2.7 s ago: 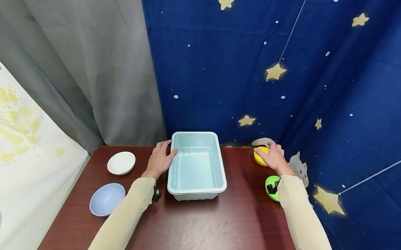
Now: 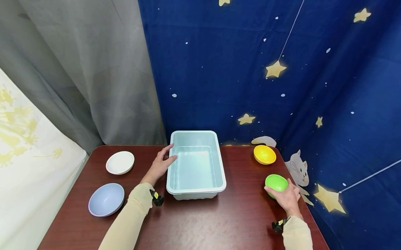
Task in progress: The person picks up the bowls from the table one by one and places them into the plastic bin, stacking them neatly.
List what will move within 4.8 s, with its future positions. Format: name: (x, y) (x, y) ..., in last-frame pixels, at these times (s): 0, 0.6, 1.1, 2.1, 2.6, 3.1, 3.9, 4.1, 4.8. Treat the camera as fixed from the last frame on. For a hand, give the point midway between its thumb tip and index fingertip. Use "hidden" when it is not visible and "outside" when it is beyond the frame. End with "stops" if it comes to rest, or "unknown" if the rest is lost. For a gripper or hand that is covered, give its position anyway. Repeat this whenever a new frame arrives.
green plastic bowl: (276, 186) (276, 185) (274, 182) (266, 165) (262, 158) (255, 149) (232, 142) (226, 142) (210, 145)
right hand: (275, 184) (274, 184) (272, 180) (263, 162) (257, 156) (250, 147) (227, 140) (220, 141) (206, 144)

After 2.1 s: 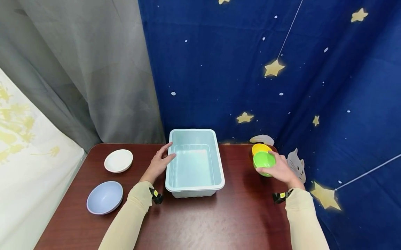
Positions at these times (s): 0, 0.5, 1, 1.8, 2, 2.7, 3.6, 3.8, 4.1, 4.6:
green plastic bowl: (264, 163) (261, 156) (253, 148) (231, 141) (225, 140) (209, 143) (195, 145) (192, 145) (191, 147) (190, 148)
right hand: (261, 160) (256, 154) (248, 145) (226, 139) (219, 139) (204, 142) (190, 144) (187, 144) (186, 146) (185, 147)

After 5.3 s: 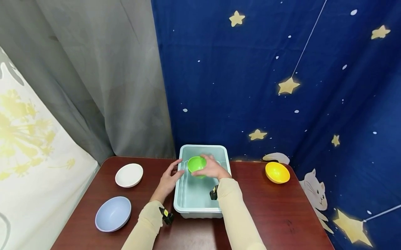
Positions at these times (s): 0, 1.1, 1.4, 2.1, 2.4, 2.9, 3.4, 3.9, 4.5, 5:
green plastic bowl: (197, 166) (197, 173) (197, 173) stops
right hand: (193, 164) (192, 171) (193, 171) (194, 171) (194, 170) (196, 164) (195, 161) (196, 157) (204, 151) (212, 150)

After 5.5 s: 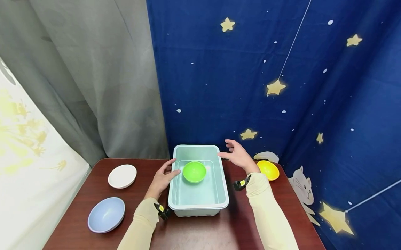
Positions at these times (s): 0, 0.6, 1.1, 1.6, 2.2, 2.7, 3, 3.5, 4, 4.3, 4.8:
right hand: (219, 147) (235, 152) (244, 152) (252, 152) (258, 155) (262, 157) (264, 159) (265, 164) (262, 166) stops

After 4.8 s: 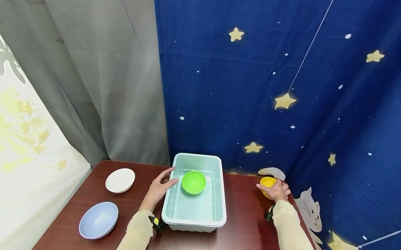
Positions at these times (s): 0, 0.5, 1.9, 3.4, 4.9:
yellow plastic bowl: (269, 187) (269, 187) (268, 181) (257, 161) (232, 157)
right hand: (266, 183) (266, 186) (264, 178) (251, 157) (225, 153)

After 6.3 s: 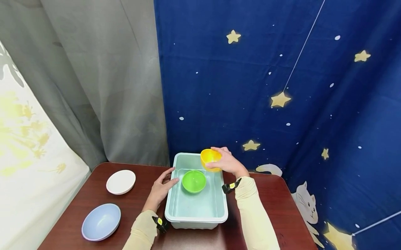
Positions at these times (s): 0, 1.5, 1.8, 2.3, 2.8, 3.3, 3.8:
yellow plastic bowl: (212, 160) (196, 166) (195, 167) (194, 169) (194, 171) (194, 173) (194, 175)
right hand: (204, 157) (189, 163) (189, 164) (188, 166) (188, 169) (189, 171) (189, 173)

